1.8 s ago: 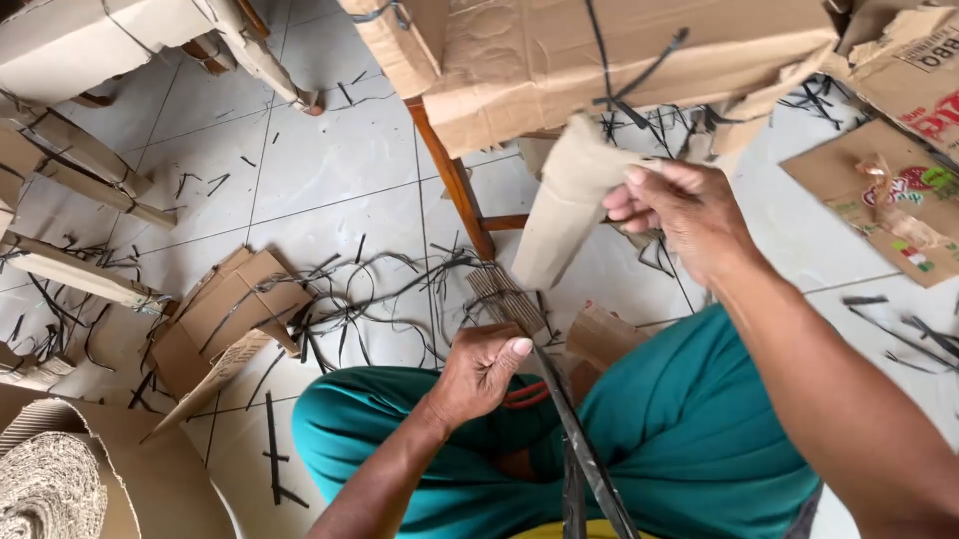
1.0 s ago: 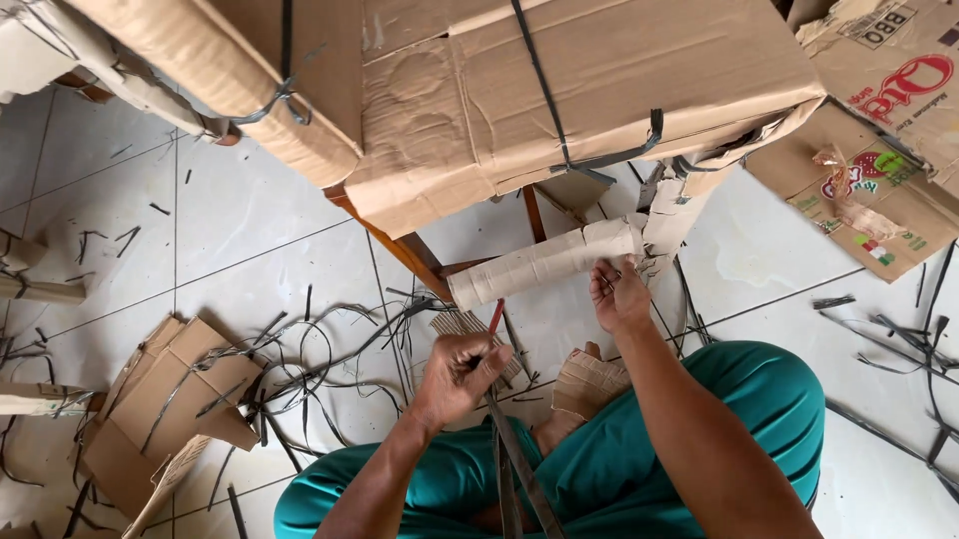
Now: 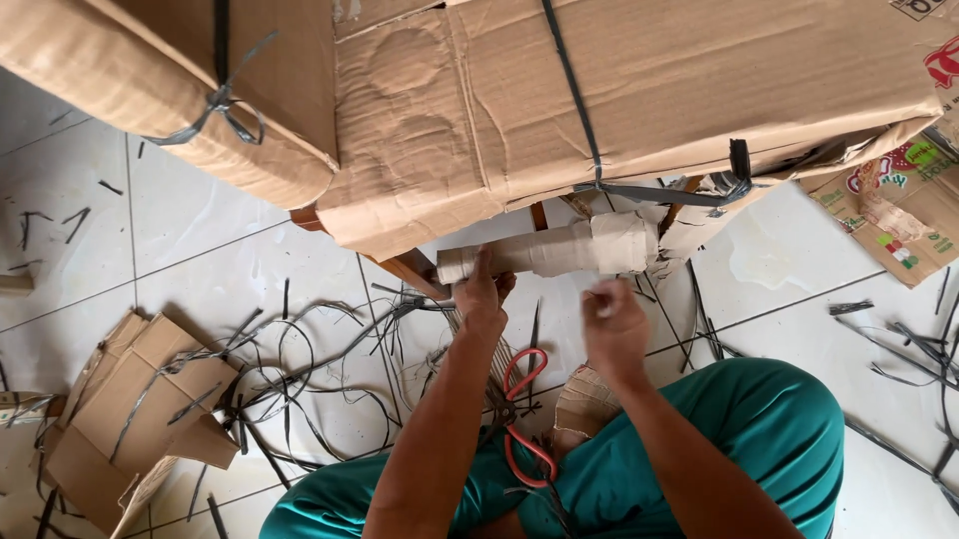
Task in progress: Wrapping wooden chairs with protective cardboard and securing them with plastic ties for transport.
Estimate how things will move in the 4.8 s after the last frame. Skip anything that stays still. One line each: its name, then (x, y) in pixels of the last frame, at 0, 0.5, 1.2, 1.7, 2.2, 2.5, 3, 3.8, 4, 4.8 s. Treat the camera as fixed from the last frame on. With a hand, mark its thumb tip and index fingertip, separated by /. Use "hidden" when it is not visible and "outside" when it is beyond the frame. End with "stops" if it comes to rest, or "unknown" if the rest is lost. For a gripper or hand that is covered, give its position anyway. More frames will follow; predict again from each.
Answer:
pale cardboard strip: (547, 252) (529, 263) (543, 263) (544, 259) (560, 251) (566, 256) (535, 267) (513, 275) (515, 272) (500, 284)
black plastic tie: hidden hidden hidden (913, 364) (913, 364) (958, 395) (749, 355) (685, 290) (691, 285) (685, 301)
left hand: (483, 246)/(489, 271) (531, 321)/(523, 276) (498, 281)/(498, 268) (486, 278)/(479, 273) (497, 283)/(485, 244) (504, 299)/(497, 216) (619, 271)/(622, 246) (595, 271)/(588, 258) (614, 267)/(594, 251) (587, 255)/(583, 247)
right hand: (583, 293)/(592, 284) (573, 258)/(577, 239) (585, 264)/(592, 245) (597, 266)/(593, 242) (937, 413)/(958, 377) (945, 405)/(945, 428) (706, 332)/(694, 338) (583, 301)/(576, 321) (572, 309)/(568, 324) (598, 290)/(602, 285)

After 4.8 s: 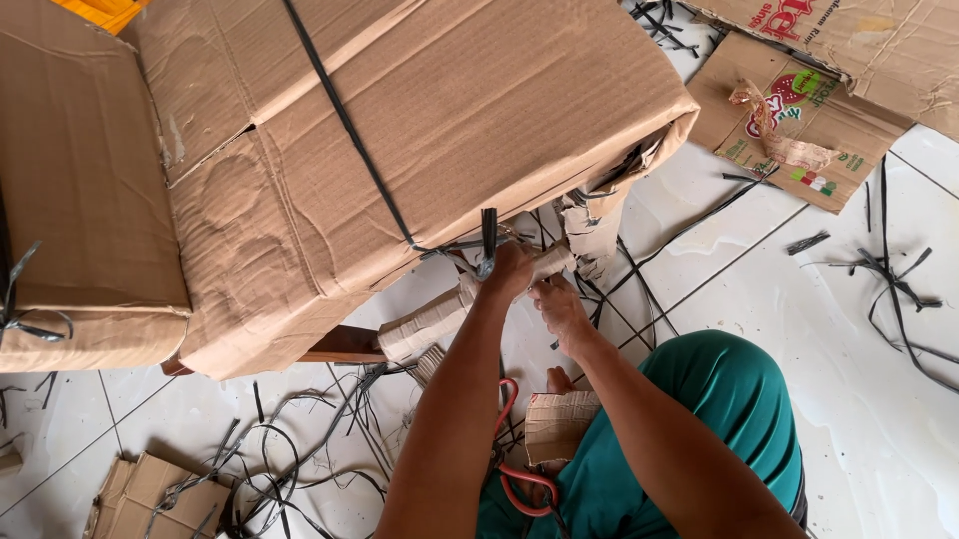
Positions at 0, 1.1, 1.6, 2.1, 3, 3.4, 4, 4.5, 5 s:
black plastic tie: (622, 277) (614, 283) (618, 282) (614, 293) (561, 297) (550, 335) (534, 341) (536, 324) (540, 328)
left hand: (530, 254)/(526, 246) (540, 255)/(535, 251) (538, 251)/(529, 251) (545, 240)/(530, 246) (529, 268)/(534, 274) (535, 289)/(537, 298) (535, 299)/(536, 301) (517, 283)/(515, 282) (531, 283)/(526, 283)
right hand: (531, 294)/(535, 287) (529, 287)/(539, 287) (535, 293)/(544, 292) (540, 288)/(541, 299) (530, 320)/(532, 326) (529, 270)/(526, 281) (540, 311)/(520, 289) (556, 297)/(535, 285) (536, 270)/(535, 283)

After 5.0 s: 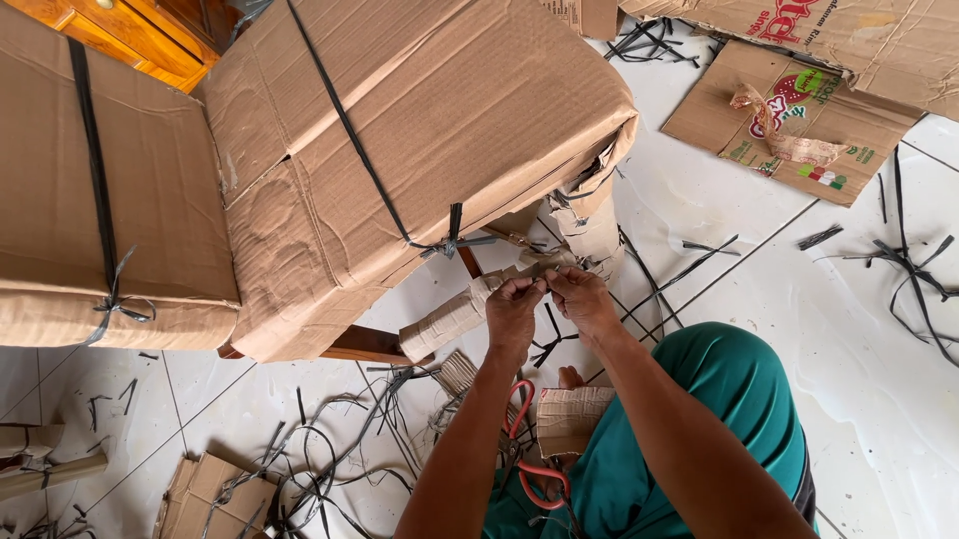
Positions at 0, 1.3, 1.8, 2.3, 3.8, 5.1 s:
red-handled scissors: (520, 449) (520, 449) (520, 449) (520, 449) (520, 449) (469, 436)
black plastic tie: (551, 322) (541, 268) (549, 279) stops
left hand: (544, 281)/(539, 282) (493, 253)/(498, 263) (547, 288)/(557, 286) (539, 288)/(552, 296) (483, 386)/(471, 387) (443, 425)/(437, 418)
right hand: (548, 269)/(548, 282) (584, 258)/(576, 276) (574, 264)/(564, 276) (552, 278)/(543, 274) (590, 264)/(580, 264) (502, 424)/(468, 373)

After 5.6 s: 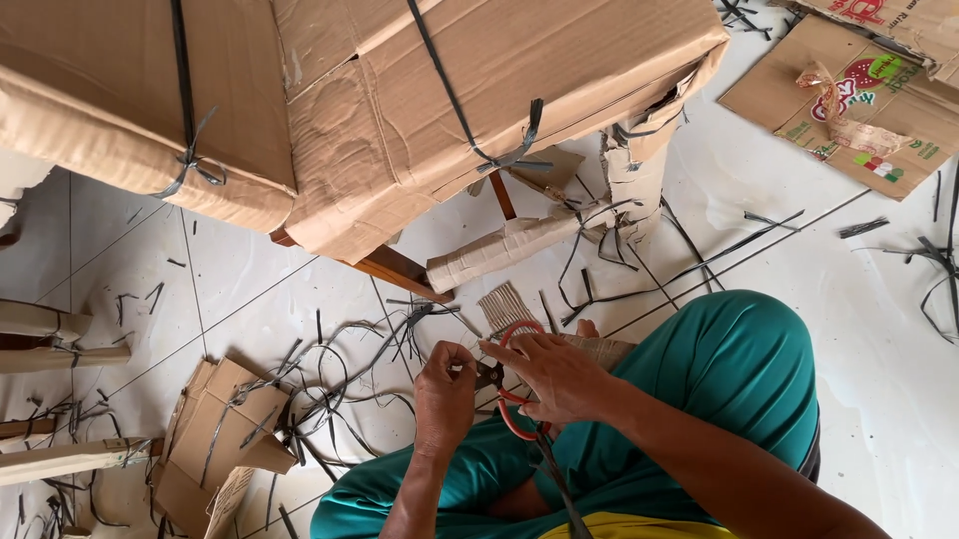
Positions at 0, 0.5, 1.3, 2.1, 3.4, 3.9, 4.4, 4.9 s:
pale cardboard strip: (509, 246) (509, 246) (509, 246) (509, 246) (545, 234) (541, 239) (543, 243) (509, 244)
red-handled scissors: (502, 377) (558, 340) (668, 270) (631, 262) outside hidden hidden hidden
knotted black plastic tie: hidden hidden hidden hidden (768, 248) (768, 248) (796, 233) (669, 215)
left hand: (470, 367)/(472, 365) (470, 278)/(489, 278) (581, 242)/(595, 251) (593, 269)/(602, 271) (495, 257)/(480, 258) (490, 270)/(474, 271) (481, 272)/(476, 273) (541, 278)/(537, 251)
right hand: (526, 404)/(487, 342) (542, 347)/(546, 289) (656, 269)/(653, 289) (622, 264)/(635, 265) (938, 418)/(940, 424) (878, 362)/(870, 358) (865, 203)/(854, 202) (693, 240)/(698, 255)

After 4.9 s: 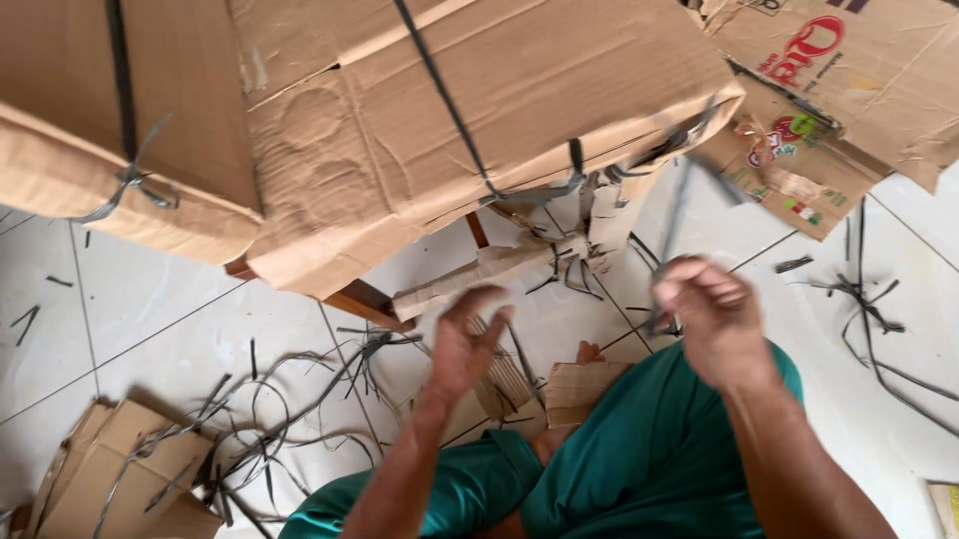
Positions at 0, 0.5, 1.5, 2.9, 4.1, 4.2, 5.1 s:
knotted black plastic tie: (667, 255) (548, 282) (549, 304) (552, 318) (549, 321) (549, 321) (525, 336)
left hand: (505, 305)/(501, 276) (539, 326)/(541, 330) (531, 330)/(541, 331) (534, 353)/(536, 339) (530, 359)/(537, 362) (531, 360)/(536, 363) (435, 342)/(440, 341)
right hand: (667, 274)/(671, 289) (558, 328)/(555, 322) (553, 344)/(543, 346) (549, 356)/(547, 358) (545, 355)/(543, 357) (544, 356)/(544, 358) (627, 317)/(627, 311)

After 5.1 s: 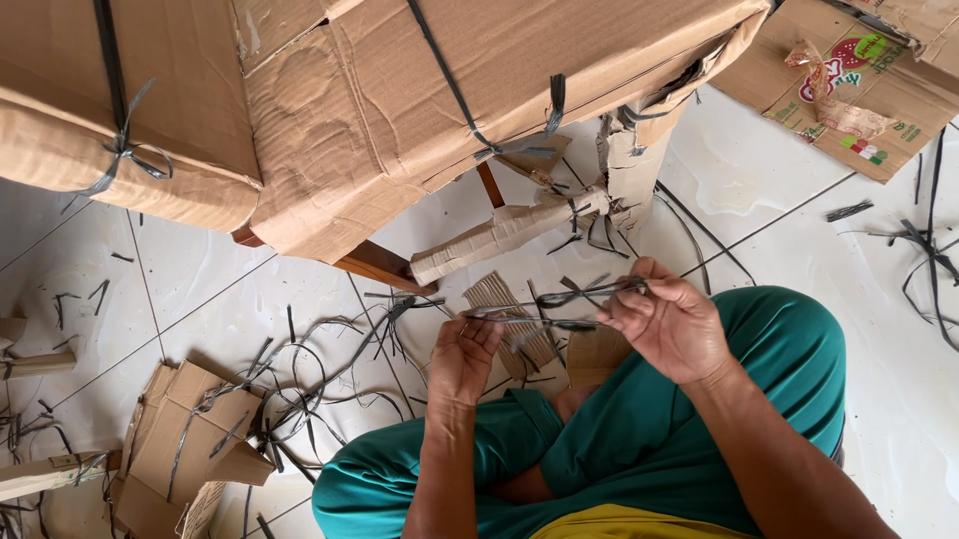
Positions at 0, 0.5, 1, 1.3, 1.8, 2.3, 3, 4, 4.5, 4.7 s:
red-handled scissors: hidden hidden hidden hidden hidden hidden hidden (592, 419) (590, 403) (588, 401)
knotted black plastic tie: (547, 307) (601, 320) (544, 325) (516, 339) (533, 247) (527, 189) (507, 202) (487, 289) (499, 292) (502, 297)
left hand: (460, 315)/(465, 315) (508, 353)/(501, 368) (425, 316)/(434, 331) (430, 293)/(424, 314) (465, 295)/(473, 315) (452, 286)/(461, 302) (465, 330)/(428, 321) (505, 342)/(502, 341) (520, 350)/(503, 345) (519, 353)/(500, 346)
right hand: (647, 283)/(648, 277) (710, 255)/(715, 227) (632, 318)/(621, 327) (600, 336)/(592, 371) (667, 256)/(666, 237) (865, 455)/(847, 461) (869, 507)/(854, 477) (592, 462)/(573, 397) (582, 444)/(571, 383) (583, 444)/(569, 388)

